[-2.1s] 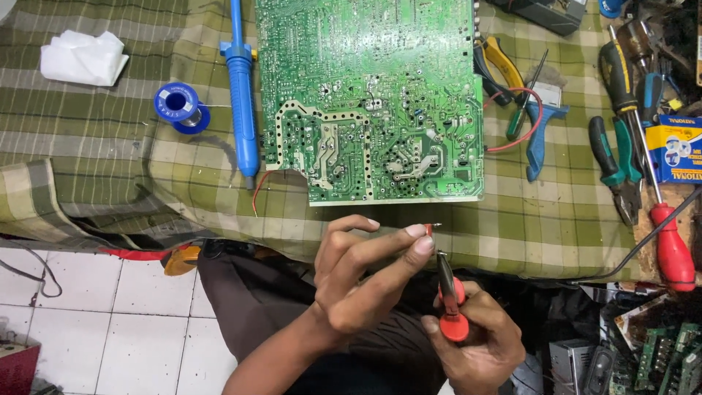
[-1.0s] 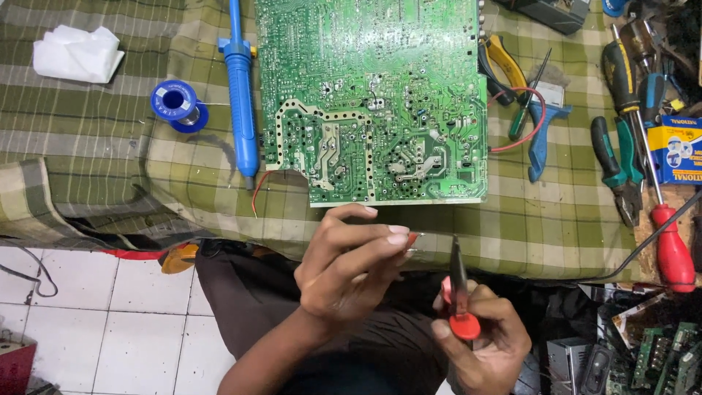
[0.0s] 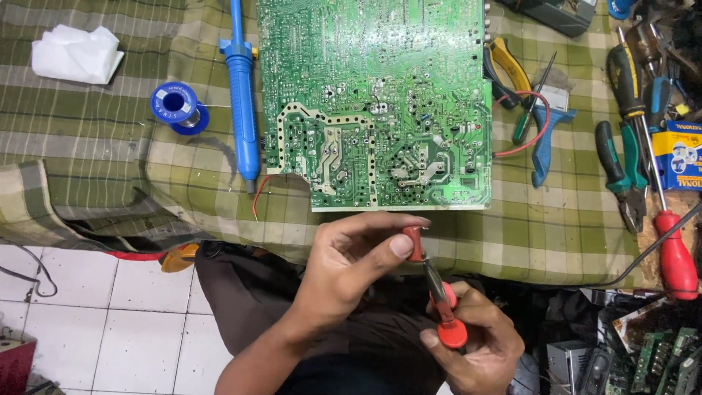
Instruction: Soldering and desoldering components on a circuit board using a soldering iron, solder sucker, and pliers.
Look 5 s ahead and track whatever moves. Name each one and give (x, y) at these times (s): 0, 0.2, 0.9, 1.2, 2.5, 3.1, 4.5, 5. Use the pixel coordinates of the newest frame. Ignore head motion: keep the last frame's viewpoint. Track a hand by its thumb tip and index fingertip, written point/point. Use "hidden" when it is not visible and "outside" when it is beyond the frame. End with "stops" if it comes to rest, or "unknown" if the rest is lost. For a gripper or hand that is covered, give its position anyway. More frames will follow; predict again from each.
small red capacitor: (414, 242) (416, 248) (408, 252) (403, 253) (400, 242) (418, 250) hidden outside
red-handled needle-nose pliers: (444, 307) (445, 310) (445, 308) (441, 311) (457, 299) (452, 298) hidden hidden
left hand: (410, 240)/(424, 223) (412, 243)/(427, 230) (405, 248)/(422, 235) (400, 247)/(419, 234) (399, 257)/(393, 239) (416, 256)/(408, 242) outside outside

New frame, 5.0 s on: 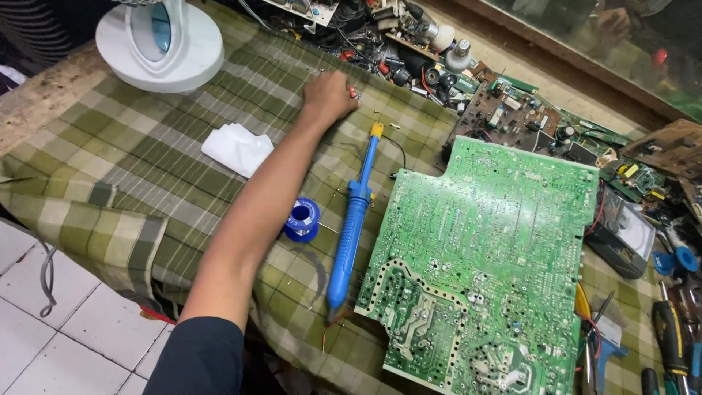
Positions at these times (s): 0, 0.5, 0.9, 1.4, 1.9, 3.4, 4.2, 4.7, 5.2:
blue solder wire spool: (301, 219) (294, 213) (285, 208) stops
large green and orange circuit board: (483, 269) (483, 269) (483, 269) (483, 269) (485, 271) (636, 237) (621, 234) (669, 242) (596, 215)
left hand: (362, 108)/(346, 103) (376, 89)/(359, 81) (431, 169)/(413, 142) (329, 243)/(325, 220) (330, 245)/(319, 228) (381, 294)/(390, 287) (556, 292)/(578, 290) (557, 265)/(553, 246) (701, 389)/(584, 180)

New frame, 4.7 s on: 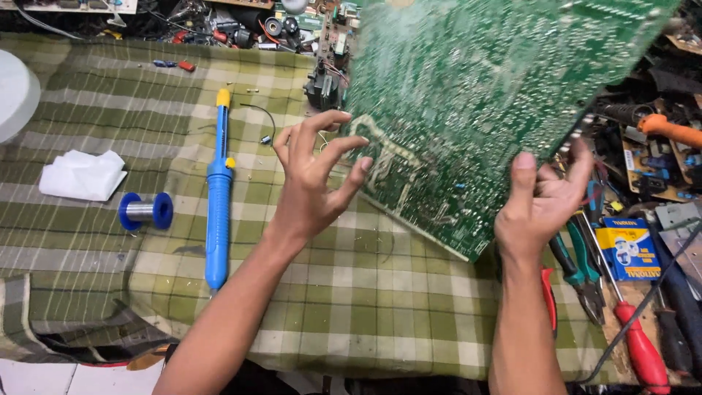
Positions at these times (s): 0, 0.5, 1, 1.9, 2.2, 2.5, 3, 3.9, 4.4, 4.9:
large green and orange circuit board: (483, 99) (411, 102) (331, 163) (321, 203) (307, 207) (312, 194) (308, 188) stops
blue-handled paintbrush: (501, 218) (501, 218) (501, 218) (501, 221) (544, 189) (525, 204) (367, 207) (382, 208) (356, 224) (375, 220)
left hand: (369, 161)/(365, 145) (291, 218)/(247, 65) (209, 218)/(220, 151) (206, 214)/(188, 191) (255, 113)/(249, 99) (280, 133)/(272, 96) (291, 145)/(274, 103) (298, 148)/(282, 112) (294, 148)/(277, 110) (291, 147)/(274, 112)
right hand: (525, 154)/(571, 133) (441, 208)/(503, 174) (368, 259)/(364, 236) (492, 254)/(517, 249) (554, 233)/(568, 225) (573, 184)/(585, 181) (345, 203)/(351, 206) (366, 196)/(371, 191) (334, 216)/(364, 212) (353, 212)/(375, 224)

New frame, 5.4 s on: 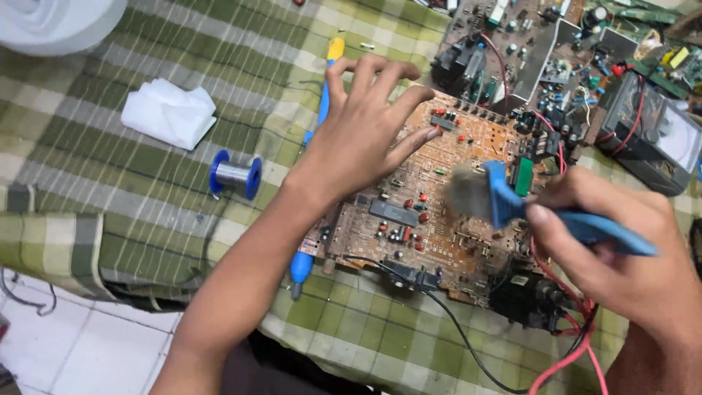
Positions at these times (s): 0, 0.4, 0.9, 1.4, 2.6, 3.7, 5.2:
large green and orange circuit board: (430, 197) (428, 204) (427, 198) (428, 203) (439, 263) (387, 272) outside
blue-handled paintbrush: (516, 203) (490, 177) (503, 176) (676, 256) (667, 260) (664, 273) (664, 273)
small brown circuit board with heatsinks: (521, 64) (521, 64) (521, 64) (521, 64) (521, 64) (544, 54) outside
left hand: (433, 140)/(429, 93) (428, 137)/(427, 92) (428, 138)/(425, 92) (414, 123)/(427, 95) (428, 218)/(374, 168) (306, 296)/(260, 210) unknown
right hand: (532, 214)/(539, 218) (492, 201)/(508, 211) (511, 195)/(522, 203) (669, 272)/(688, 274) (581, 260)/(603, 238) (554, 133)/(562, 131) outside

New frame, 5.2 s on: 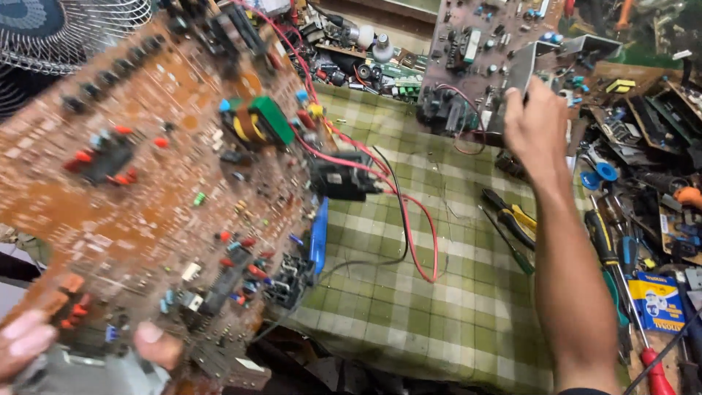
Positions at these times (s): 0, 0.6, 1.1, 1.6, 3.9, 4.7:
large green and orange circuit board: (165, 187) (169, 133) (256, 86) hidden (426, 140) (426, 140)
small brown circuit board with heatsinks: (510, 71) (500, 192) (440, 243) (422, 252) stops
left hand: (139, 335)/(226, 238) (31, 221)/(47, 291) (195, 81)/(54, 112) unknown
right hand: (515, 89)/(507, 104) (521, 222)/(517, 239) (456, 263)/(451, 275) (603, 168)/(584, 161) (610, 353)/(592, 330) outside

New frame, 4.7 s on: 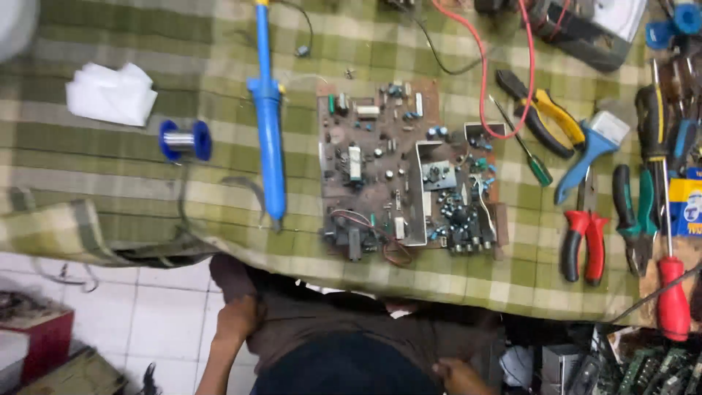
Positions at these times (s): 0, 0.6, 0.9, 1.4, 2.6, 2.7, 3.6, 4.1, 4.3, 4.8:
small brown circuit board with heatsinks: (406, 172) (406, 172) (406, 172) (406, 172) (406, 172) (406, 172) (406, 172) (398, 177) (400, 175) (398, 154)
left hand: (263, 309)/(252, 312) (309, 309)/(306, 305) (302, 323)/(301, 321) (386, 309)/(345, 257) outside outside (342, 284)/(332, 226) (340, 277)/(328, 220) (338, 271)/(327, 223) (325, 237)/(319, 179)
right hand: (434, 367)/(439, 361) (369, 293)/(371, 293) (381, 325)/(377, 306) (504, 299)/(541, 254) (478, 275)/(498, 241) (480, 275)/(503, 242) (480, 293)/(489, 225) (461, 285)/(463, 220) (465, 276)/(474, 214) (450, 259)/(464, 197)

